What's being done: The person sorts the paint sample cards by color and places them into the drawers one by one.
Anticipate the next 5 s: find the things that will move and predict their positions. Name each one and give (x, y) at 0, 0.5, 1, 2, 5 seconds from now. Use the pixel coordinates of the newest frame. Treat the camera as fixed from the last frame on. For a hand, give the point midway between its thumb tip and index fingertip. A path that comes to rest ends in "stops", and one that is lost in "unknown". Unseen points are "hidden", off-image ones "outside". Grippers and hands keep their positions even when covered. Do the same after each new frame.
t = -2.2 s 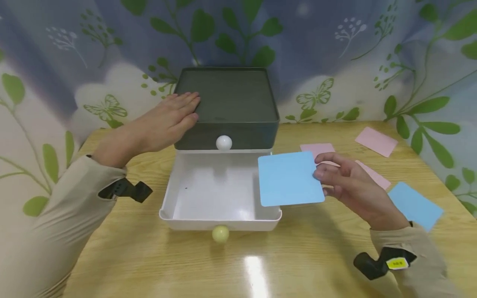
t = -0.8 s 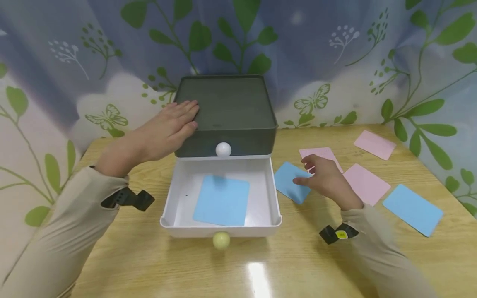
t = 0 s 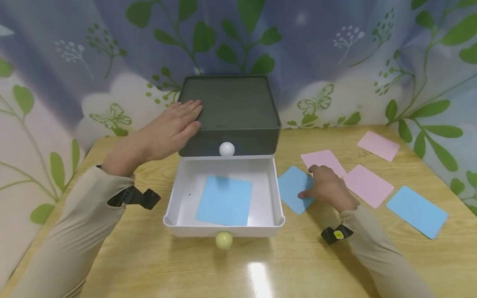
blue paint sample card: (297, 189) (306, 190) (307, 170) (263, 186) (244, 202)
right hand: (301, 182) (316, 180) (326, 167) (290, 178) unknown

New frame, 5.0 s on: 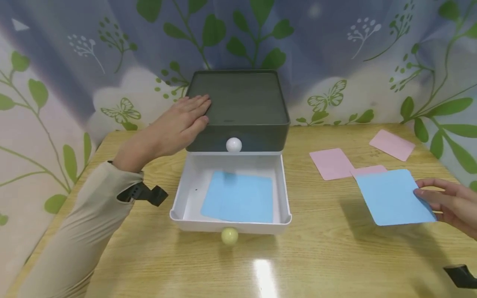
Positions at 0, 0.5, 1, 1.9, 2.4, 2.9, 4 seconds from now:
white drawer with yellow knob: (232, 195) (232, 195) (232, 195) (232, 195) (232, 195) (232, 195) (235, 173)
blue paint sample card: (248, 199) (248, 199) (248, 199) (248, 199) (248, 199) (248, 199) (254, 166)
blue paint sample card: hidden (366, 194) (338, 195) (221, 196) (221, 196) (221, 196) (225, 166)

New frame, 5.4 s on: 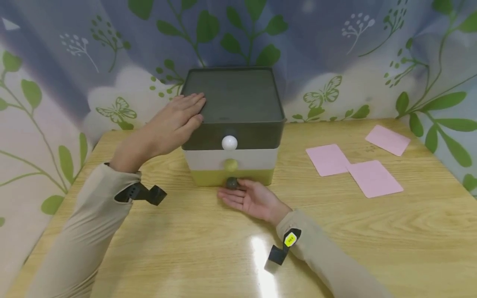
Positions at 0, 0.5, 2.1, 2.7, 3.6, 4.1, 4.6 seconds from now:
yellow drawer with gray knob: (232, 178) (232, 177) (232, 202) stops
right hand: (232, 181) (232, 181) (232, 228) (229, 234) (299, 221) (359, 176) (368, 179)

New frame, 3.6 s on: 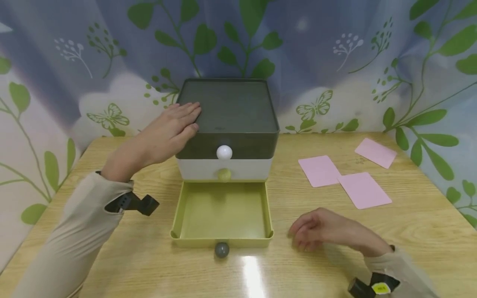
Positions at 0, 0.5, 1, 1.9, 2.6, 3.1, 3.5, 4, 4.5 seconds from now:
pink paint sample card: (364, 190) (364, 190) (363, 192) (336, 198) (273, 205) (220, 211) stops
right hand: (292, 231) (350, 186) (359, 190) (350, 186) (293, 192) (276, 190) (309, 170) (317, 176) (322, 181)

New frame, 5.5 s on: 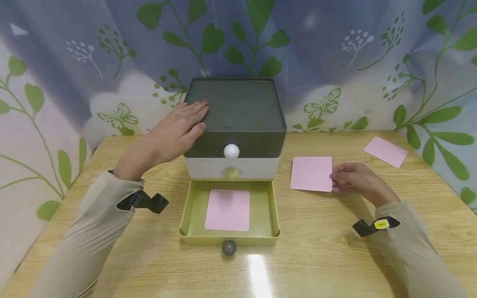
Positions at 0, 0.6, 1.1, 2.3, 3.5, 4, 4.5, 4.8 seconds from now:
pink paint sample card: (312, 174) (311, 190) (236, 211) (213, 217) stops
pink paint sample card: (385, 151) (385, 151) (385, 151) (386, 150) (383, 182) (361, 191) (329, 182) (305, 193)
right hand: (326, 175) (329, 190) (262, 201) (379, 162) (385, 186) (372, 191) (347, 183) (326, 191)

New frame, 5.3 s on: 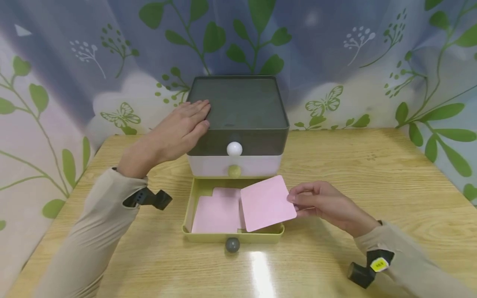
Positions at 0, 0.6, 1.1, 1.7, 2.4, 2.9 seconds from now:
yellow drawer with gray knob: (233, 210) (233, 210) (233, 210) (233, 209) (236, 192) (235, 184)
pink paint sample card: (216, 215) (216, 215) (216, 215) (216, 215) (218, 186) hidden
pink paint sample card: (268, 203) (255, 214) (255, 214) (255, 214) (255, 186) hidden
right hand: (287, 197) (284, 206) (255, 261) (229, 253) (233, 213) (230, 199)

